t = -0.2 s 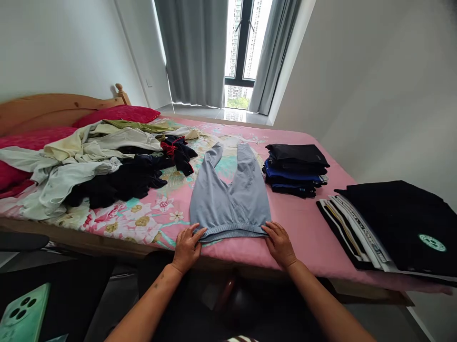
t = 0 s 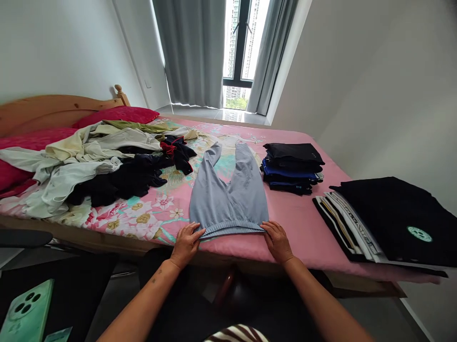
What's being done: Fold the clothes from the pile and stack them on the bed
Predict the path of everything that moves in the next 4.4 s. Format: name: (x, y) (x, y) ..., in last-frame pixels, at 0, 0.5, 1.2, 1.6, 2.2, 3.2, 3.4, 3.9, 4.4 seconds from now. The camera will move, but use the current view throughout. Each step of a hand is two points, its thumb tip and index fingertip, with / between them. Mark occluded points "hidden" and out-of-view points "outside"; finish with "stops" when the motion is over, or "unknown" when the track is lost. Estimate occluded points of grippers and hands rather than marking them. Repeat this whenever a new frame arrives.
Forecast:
light blue-grey pants: (228, 197) (230, 204) (231, 204) (234, 200) (236, 198) stops
left hand: (196, 239)/(205, 231) (212, 257)/(224, 241) (228, 244)/(231, 231) (237, 225)/(242, 216) (252, 223)/(256, 215) (256, 215)/(254, 214) (258, 218)/(257, 213) (247, 238)/(257, 220) (248, 248)/(262, 229)
right hand: (266, 234)/(261, 228) (269, 252)/(270, 240) (266, 245)/(259, 238) (254, 254)/(249, 227) (246, 245)/(246, 223) (246, 241)/(249, 219) (247, 236)/(251, 218) (252, 234)/(255, 219) (257, 238)/(255, 224)

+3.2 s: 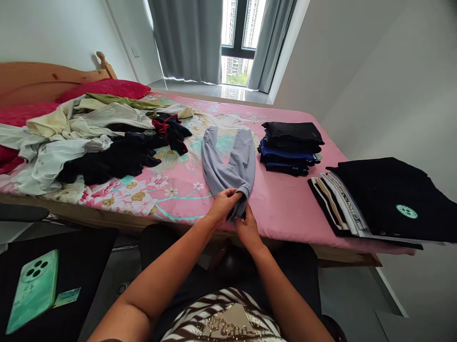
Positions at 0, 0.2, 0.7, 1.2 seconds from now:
left hand: (246, 192)/(244, 192) (247, 195)/(248, 192) (237, 215)/(248, 198) (238, 224)/(252, 206)
right hand: (236, 217)/(240, 197) (237, 212)/(242, 196) (242, 210)/(246, 198) (246, 214)/(245, 202)

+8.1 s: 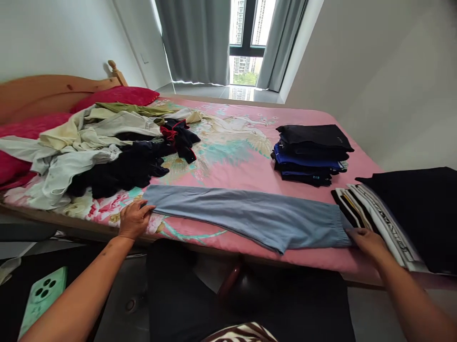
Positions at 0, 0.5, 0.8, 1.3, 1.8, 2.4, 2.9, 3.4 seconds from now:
light blue-grey pants: (250, 215) (236, 209) (230, 206) (234, 207) (240, 211) (252, 220) (252, 220) hidden
left hand: (147, 212)/(152, 207) (251, 245)/(263, 245) (275, 245)/(289, 242) (278, 242)/(290, 237) (281, 265)/(296, 252) (203, 205)/(199, 192) unknown

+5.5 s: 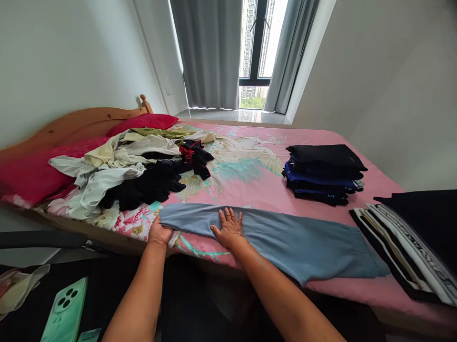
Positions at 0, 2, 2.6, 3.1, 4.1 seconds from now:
light blue-grey pants: (275, 239) (291, 246) (293, 242) stops
left hand: (162, 214)/(166, 206) (222, 231)/(222, 224) (222, 228)/(218, 229) (222, 223)/(223, 230) (230, 230)/(230, 228)

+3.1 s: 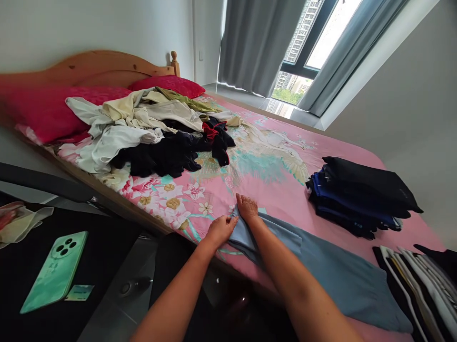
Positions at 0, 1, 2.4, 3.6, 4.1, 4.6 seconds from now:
light blue-grey pants: (311, 264) (312, 263) (298, 255) (299, 248) (266, 239) (268, 238)
left hand: (237, 220)/(234, 226) (243, 230)/(242, 227) (242, 229)/(243, 213) unknown
right hand: (237, 195)/(239, 202) (240, 194)/(240, 201) (296, 248)/(300, 235) (347, 243)/(335, 228) (260, 224)/(257, 213) (313, 241)/(301, 232)

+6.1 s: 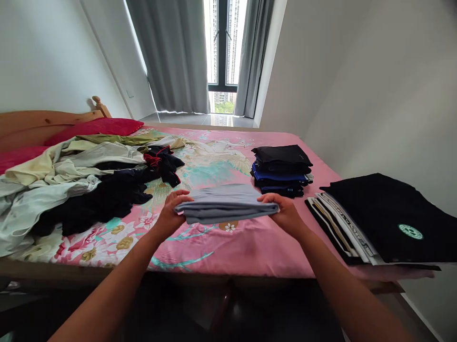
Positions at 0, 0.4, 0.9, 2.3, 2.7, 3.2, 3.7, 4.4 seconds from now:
light blue-grey pants: (226, 204) (228, 229) (228, 229) (231, 230) (231, 231) (226, 233) (229, 231) (228, 229)
left hand: (191, 212)/(194, 203) (178, 244)/(190, 237) (209, 256)/(209, 243) (200, 233)/(199, 239) (202, 236)/(200, 236) (200, 246)/(197, 237) (195, 234)/(205, 229) (209, 253)/(207, 227)
right hand: (265, 211)/(263, 205) (278, 242)/(271, 242) (221, 224)/(214, 225) (198, 208)/(203, 214) (196, 209)/(201, 213) (210, 220)/(208, 216) (207, 254)/(203, 240) (244, 251)/(243, 235)

